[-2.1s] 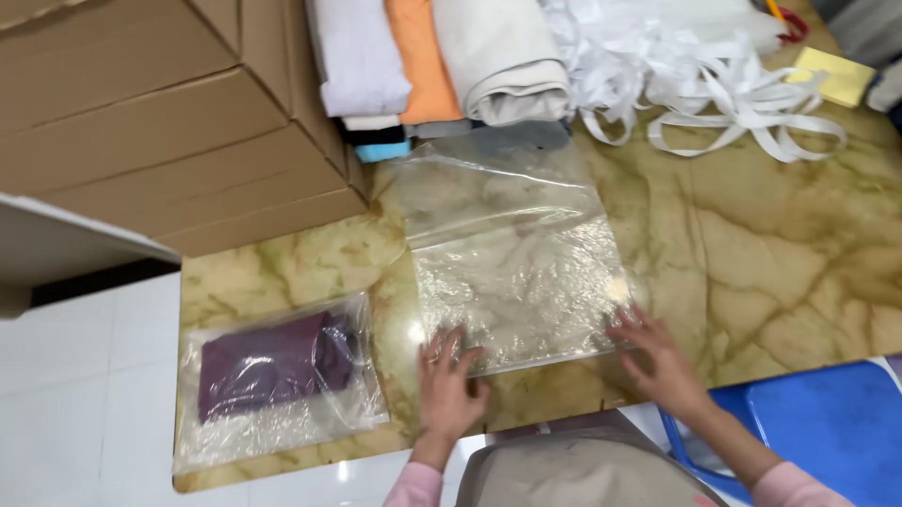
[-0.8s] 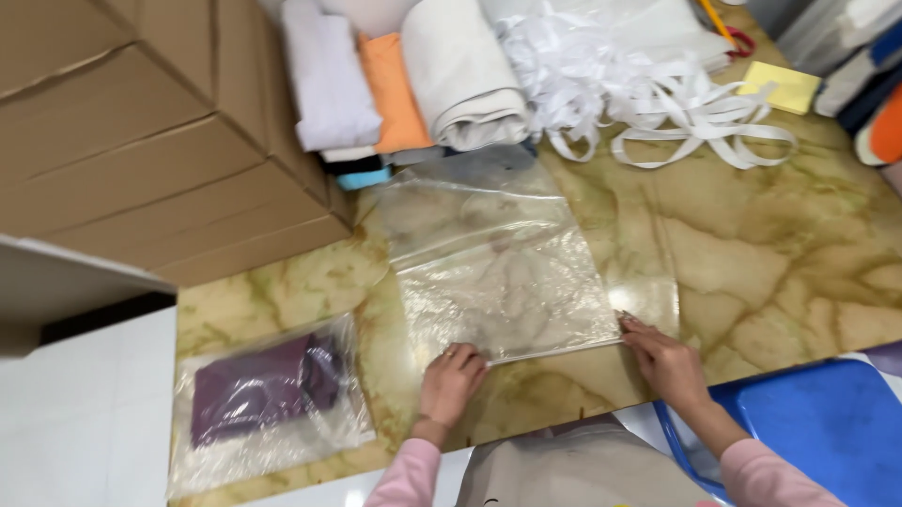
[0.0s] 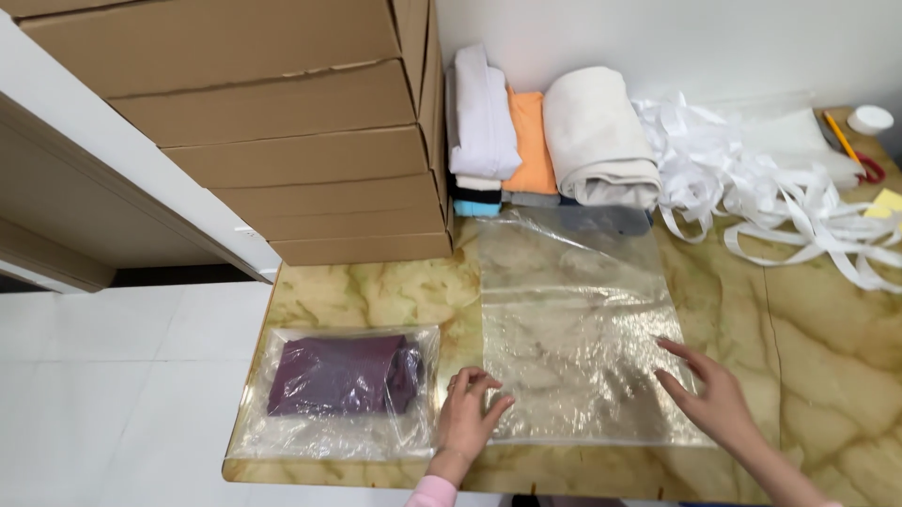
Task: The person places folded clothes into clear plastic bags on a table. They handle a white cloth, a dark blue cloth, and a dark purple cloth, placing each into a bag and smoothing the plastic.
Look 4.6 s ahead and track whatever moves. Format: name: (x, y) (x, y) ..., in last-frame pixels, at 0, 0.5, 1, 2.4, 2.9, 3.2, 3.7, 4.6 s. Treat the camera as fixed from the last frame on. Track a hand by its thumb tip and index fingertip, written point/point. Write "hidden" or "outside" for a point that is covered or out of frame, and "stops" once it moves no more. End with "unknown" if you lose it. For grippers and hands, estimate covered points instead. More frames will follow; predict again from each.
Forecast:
clear plastic zip bag: (578, 324) (578, 324) (578, 324) (562, 319) (578, 329) (560, 364) (556, 353) (571, 368)
folded lavender-white cloth: (482, 115) (483, 114) (511, 106) outside (713, 489) (649, 446) (596, 401) (522, 321)
left hand: (513, 399)/(498, 389) (493, 139)/(474, 168) (505, 124)/(482, 163) (629, 395)/(629, 395) (687, 449)/(677, 444) outside (501, 473)/(503, 451) outside
right hand: (658, 374)/(656, 342) (531, 162)/(540, 159) (554, 89)/(521, 138) outside/(731, 480) (703, 442)/(679, 445) (635, 416)/(608, 420) (595, 378)/(575, 375) (533, 332)/(540, 337)

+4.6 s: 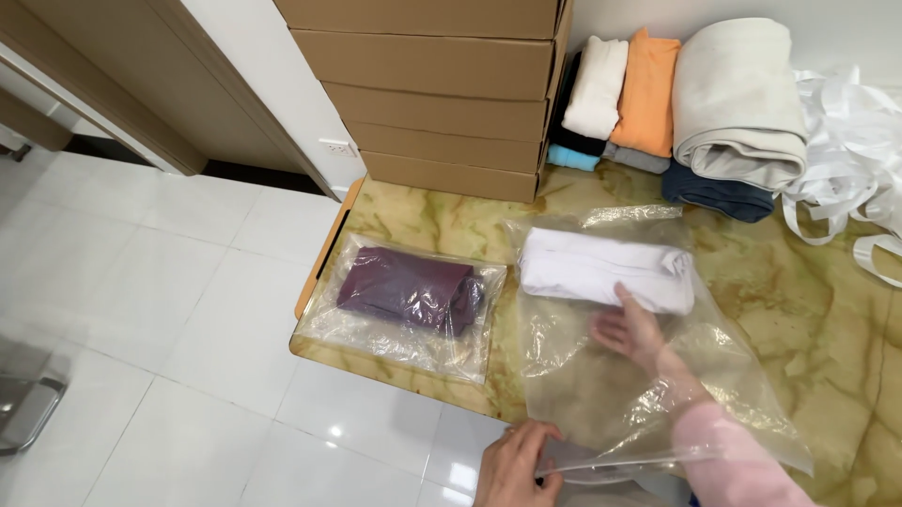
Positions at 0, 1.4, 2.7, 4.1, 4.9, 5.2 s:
clear plastic zip bag: (634, 338) (638, 332) (622, 330) (603, 350) (597, 349) (627, 361)
folded lavender-white cloth: (606, 272) (602, 242) (583, 236) (592, 251) (585, 250) (623, 317)
left hand: (549, 475)/(558, 440) (554, 395)/(554, 391) (554, 476)/(539, 493) (485, 468)/(500, 458) (484, 391)/(527, 368) (515, 390)/(515, 391)
right hand: (615, 285)/(616, 295) (657, 270)/(681, 260) (584, 505)/outside (771, 484)/outside (726, 382)/(665, 361) (769, 419)/(753, 417)

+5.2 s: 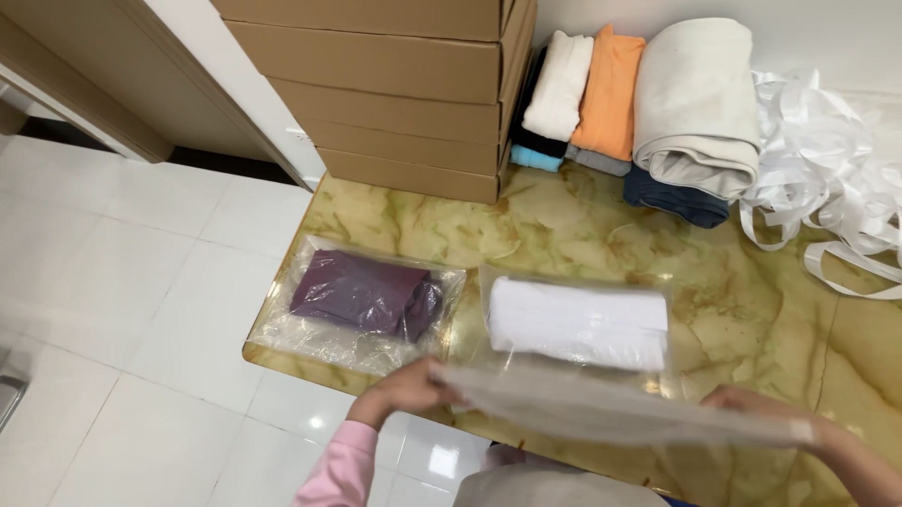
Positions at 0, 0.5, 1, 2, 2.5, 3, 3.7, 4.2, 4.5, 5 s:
clear plastic zip bag: (581, 366) (588, 363) (582, 352) (577, 354) (580, 356) (587, 356) (421, 293) (373, 301) (370, 300) (376, 303)
folded lavender-white cloth: (578, 323) (583, 348) (585, 342) (585, 335) (580, 339) (584, 336) (412, 273) (375, 274) stops
left hand: (465, 400)/(465, 400) (483, 336)/(484, 357) (578, 315)/(548, 275) (582, 300)/(552, 270) (487, 300)/(462, 290) (489, 314)/(491, 327) (272, 249)/(280, 259) (296, 248)/(264, 233) (334, 251)/(314, 226) (351, 260)/(332, 231)
right hand: (714, 422)/(700, 419) (708, 390)/(694, 426) (611, 317)/(623, 286) (605, 303)/(614, 276) (683, 335)/(687, 334) (672, 346)/(668, 342) (503, 295)/(499, 294) (434, 288)/(444, 288) (338, 283)/(343, 238) (351, 297)/(355, 256)

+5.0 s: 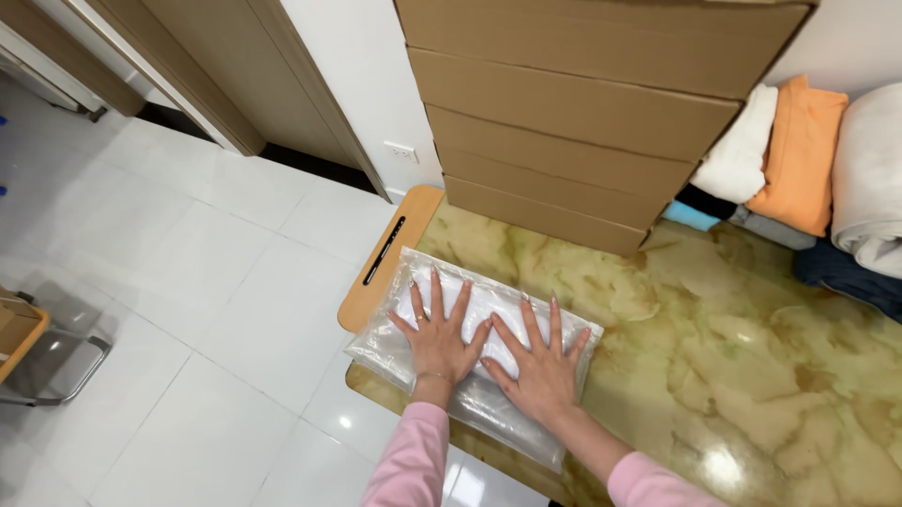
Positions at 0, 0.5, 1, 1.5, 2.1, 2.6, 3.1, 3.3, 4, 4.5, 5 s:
clear plastic zip bag: (479, 352) (468, 344) (462, 325) stops
folded lavender-white cloth: (486, 324) (480, 326) (466, 319) stops
left hand: (491, 320)/(467, 281) (504, 326)/(475, 280) outside/(849, 478) outside outside outside outside outside outside outside outside
right hand: (485, 361)/(493, 315) (622, 410)/(635, 357) outside outside outside outside outside outside unknown

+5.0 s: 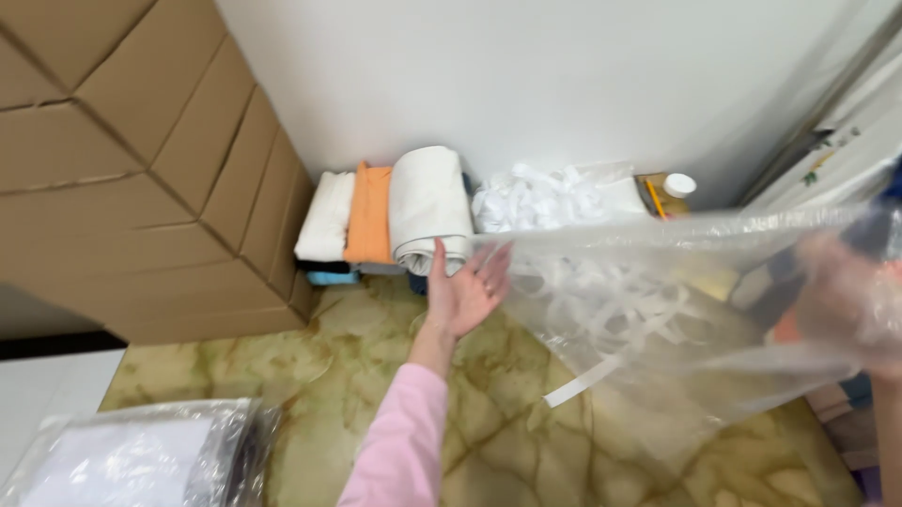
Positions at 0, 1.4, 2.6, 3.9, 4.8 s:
clear plastic zip bag: (676, 317) (451, 436) (407, 378) (416, 385) (382, 383)
thick folded cream cloth: (430, 208) (430, 208) (430, 208) (430, 208) (469, 188)
left hand: (438, 237)/(493, 244) outside (458, 496)/(436, 447) (389, 482)/(395, 452) outside/(405, 439)
right hand: (779, 302)/(761, 291) (542, 387)/(514, 365) outside/(489, 464) (486, 268)/(501, 253) (483, 179)/(478, 188)

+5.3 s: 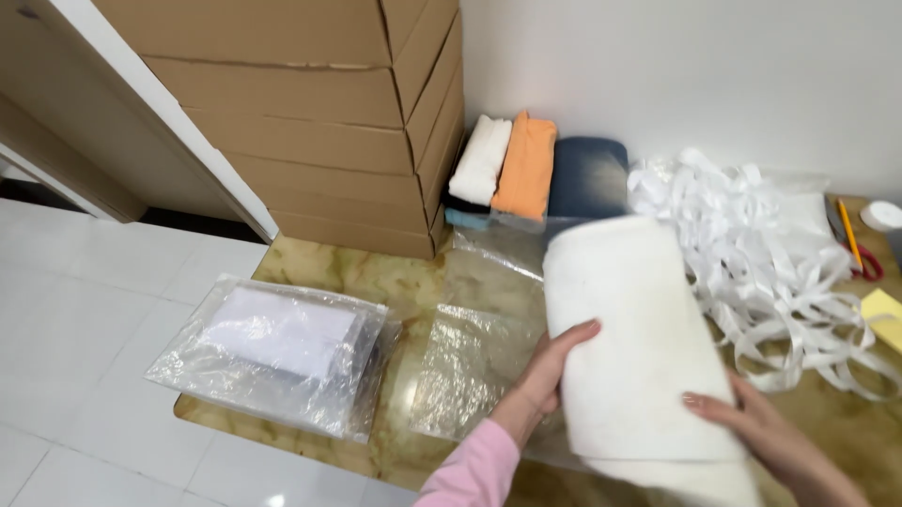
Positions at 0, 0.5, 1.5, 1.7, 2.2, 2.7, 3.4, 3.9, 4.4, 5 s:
clear plastic zip bag: (500, 331) (500, 331) (521, 327) (526, 324) (554, 347) (565, 347) (529, 346) (538, 375) (539, 383) (497, 363)
thick folded cream cloth: (641, 352) (619, 452) outside outside outside (602, 453) (560, 390) (530, 349) (528, 368) (482, 292)
left hand: (599, 328)/(601, 319) (572, 422)/(589, 428) (496, 448)/(493, 432) (510, 422)/(517, 414) (584, 434)/(577, 430) (492, 455)/(499, 438) (489, 457)/(491, 448) outside (485, 505)/(446, 449) (471, 500)/(488, 483)
right hand: (692, 402)/(693, 368) (679, 452)/(648, 460) (679, 506)/outside (641, 496)/outside (626, 472)/(593, 486) (650, 438)/(621, 435) (586, 382)/(559, 372) (567, 353)/(522, 342) (537, 384)/(530, 381) (476, 295)/(483, 290)

